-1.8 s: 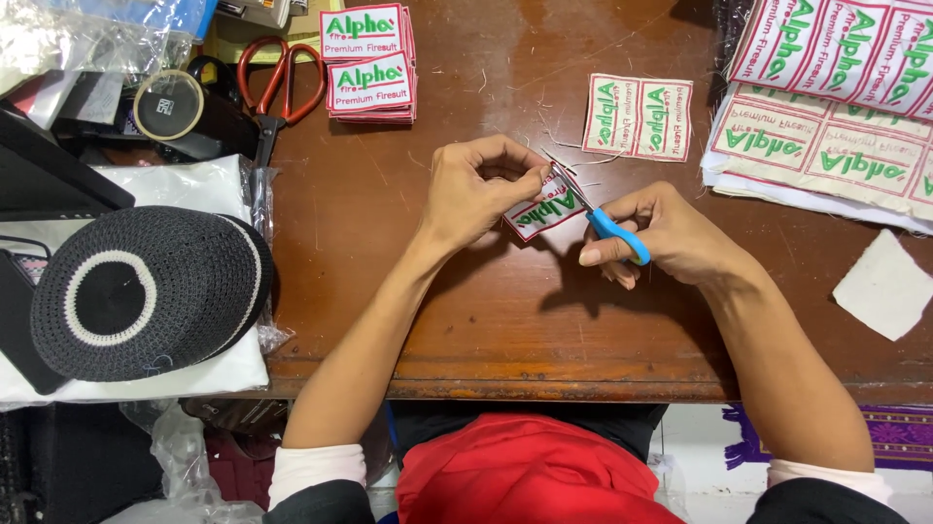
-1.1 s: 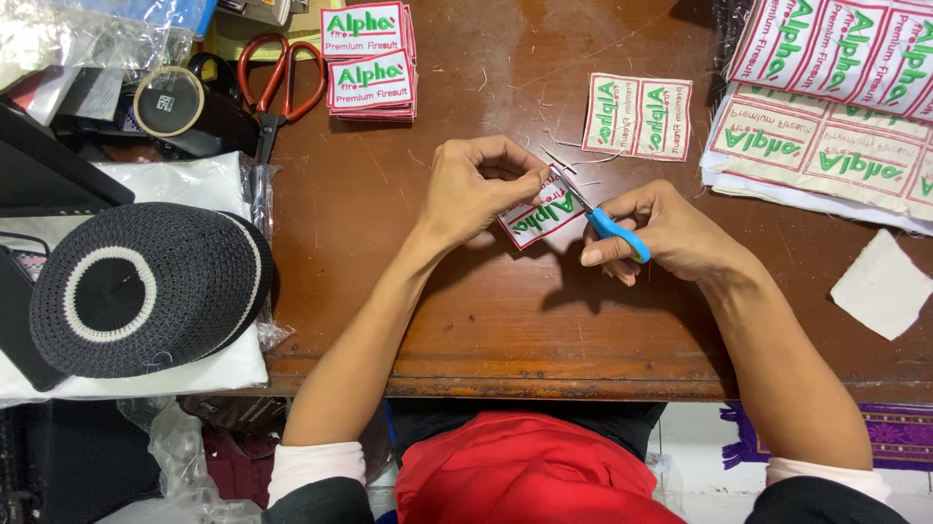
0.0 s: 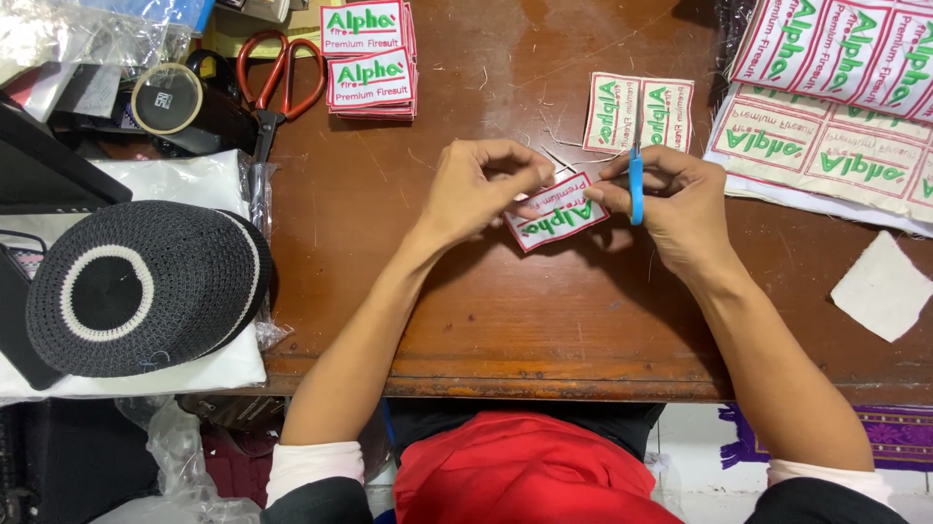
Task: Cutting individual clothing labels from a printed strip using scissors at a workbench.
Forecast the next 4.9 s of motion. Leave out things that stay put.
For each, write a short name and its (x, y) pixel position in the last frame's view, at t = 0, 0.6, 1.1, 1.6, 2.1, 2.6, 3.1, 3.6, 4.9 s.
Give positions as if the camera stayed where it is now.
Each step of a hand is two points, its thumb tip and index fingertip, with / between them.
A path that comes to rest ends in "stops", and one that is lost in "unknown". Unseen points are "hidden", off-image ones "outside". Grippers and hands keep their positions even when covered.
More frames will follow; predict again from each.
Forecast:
white Alpha label with red border: (557, 211) (560, 203) (558, 201) (538, 185) (541, 190) (540, 190) (540, 190) (540, 192) (574, 189)
small blue-handled scissors: (636, 163) (633, 162) (634, 161) (597, 212) (591, 207) (590, 206) (590, 204) (589, 208) (627, 160)
left hand: (549, 178)/(551, 165) (565, 186)/(568, 174) (570, 192)/(564, 186) (536, 172)/(530, 165) (538, 177)/(537, 170) (536, 178)/(537, 168) (539, 177)/(537, 168) (543, 183)/(535, 174) (559, 211)/(559, 198)
right hand: (587, 183)/(607, 163) (584, 185)/(606, 170) (586, 183)/(608, 167) (581, 257)/(597, 262) (577, 243)/(580, 250) (575, 241)/(581, 250) (573, 240)/(582, 250) (574, 247)/(578, 247) (581, 185)/(594, 192)

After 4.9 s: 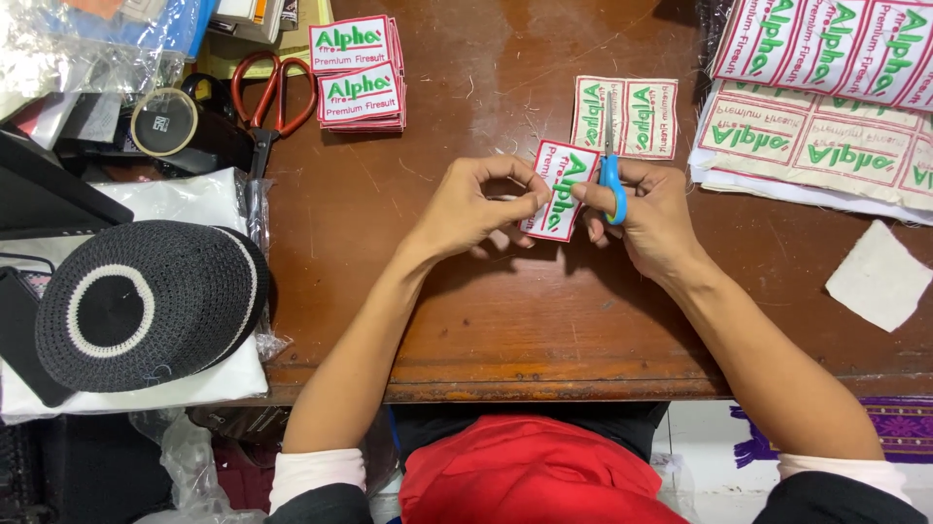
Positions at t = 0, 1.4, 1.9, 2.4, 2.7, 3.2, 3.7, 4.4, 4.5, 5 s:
white Alpha label with red border: (558, 191) (538, 151) (575, 146) (556, 165) (537, 146) (514, 130) (517, 142) (520, 151) (519, 151) (518, 137)
small blue-handled scissors: (609, 160) (593, 192) (640, 147) (623, 157) (623, 154) (597, 187) (564, 215) stops
left hand: (544, 213)/(544, 201) (517, 151)/(522, 153) (518, 206)/(521, 201) (530, 203)/(528, 137) (518, 161)/(511, 134) (522, 161)/(513, 133) (533, 168)/(522, 140) (521, 170)/(518, 146) (524, 171)/(521, 148) (527, 164)/(525, 155)
right hand: (566, 187)/(579, 193) (558, 232)/(569, 209) (592, 166)/(605, 164) (579, 188)/(589, 182) (578, 183)/(587, 179) (561, 234)/(570, 224) (543, 263)/(562, 263) (545, 259)/(559, 260) (545, 257)/(561, 259) (548, 250)/(545, 249)

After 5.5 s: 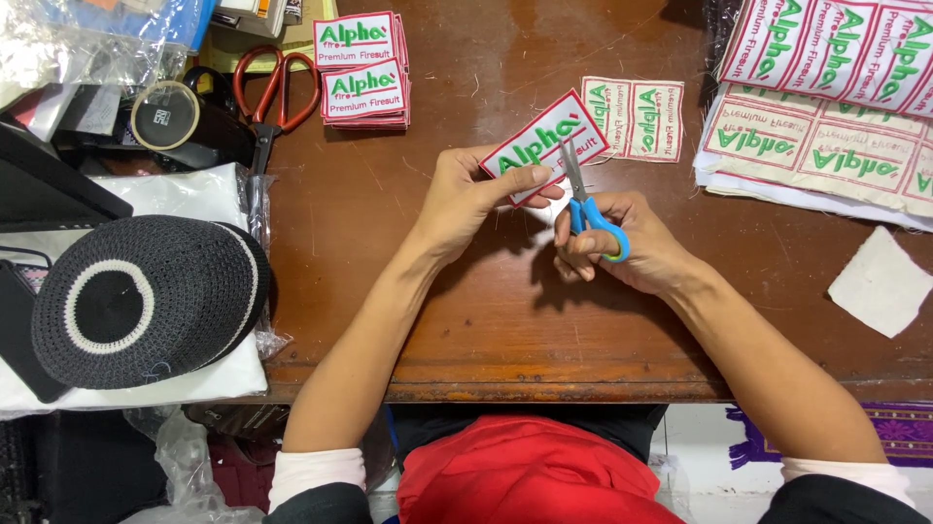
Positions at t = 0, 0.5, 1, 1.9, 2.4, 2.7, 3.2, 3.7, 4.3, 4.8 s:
white Alpha label with red border: (544, 147) (530, 136) (531, 147) (532, 144) (533, 136) (534, 138) (548, 143) (586, 155) (570, 168) (567, 158)
small blue-handled scissors: (582, 204) (575, 213) (576, 212) (573, 211) (569, 211) (570, 219) (650, 153) (644, 167) (610, 201) (624, 179)
left hand: (556, 175)/(554, 165) (542, 163)/(537, 155) (533, 169)/(528, 157) (533, 167)/(531, 158) (544, 161)/(541, 157) (547, 162)/(541, 158) (540, 160)/(522, 122) (557, 181)/(545, 168) (555, 192)/(546, 183) (550, 181)/(545, 171)
right hand: (566, 244)/(556, 236) (559, 260)/(568, 256) (564, 257)/(568, 258) (561, 253)/(558, 249) (557, 254)/(546, 246) (551, 269)/(555, 255) (586, 167)/(604, 156) (590, 179)/(620, 165) (579, 192)/(609, 185) (582, 185)/(611, 172)

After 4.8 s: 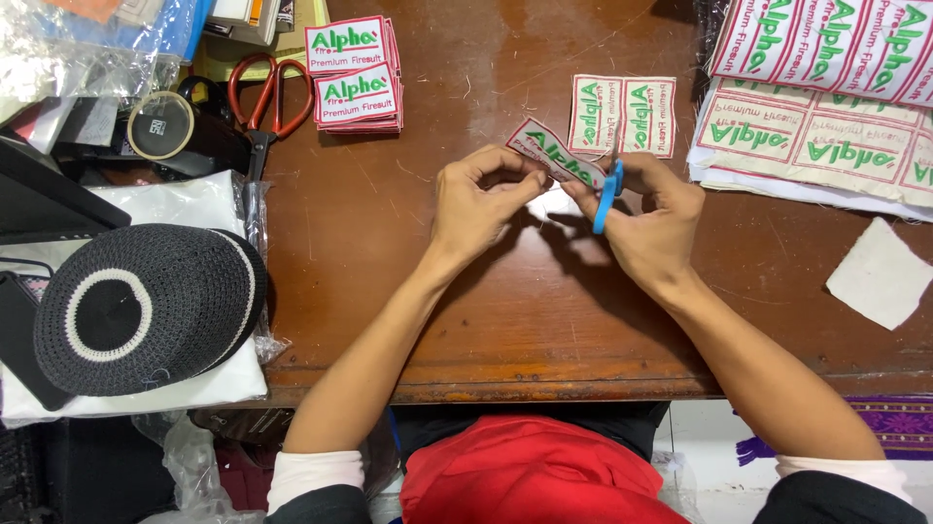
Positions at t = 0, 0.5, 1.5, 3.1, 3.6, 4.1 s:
white Alpha label with red border: (557, 156) (535, 148) (536, 177) (569, 152) (574, 151) (562, 167)
small blue-handled scissors: (614, 175) (571, 220) (563, 218) (618, 150) (625, 154) (611, 166)
left hand: (540, 179)/(535, 169) (516, 172)/(514, 160) (517, 187)/(508, 186) (519, 260)/(499, 247) unknown
right hand: (572, 182)/(601, 168) (557, 271)/(574, 268) (553, 265)/(571, 265) (584, 179)/(602, 187) (590, 180)/(604, 185) (575, 198)/(596, 209)

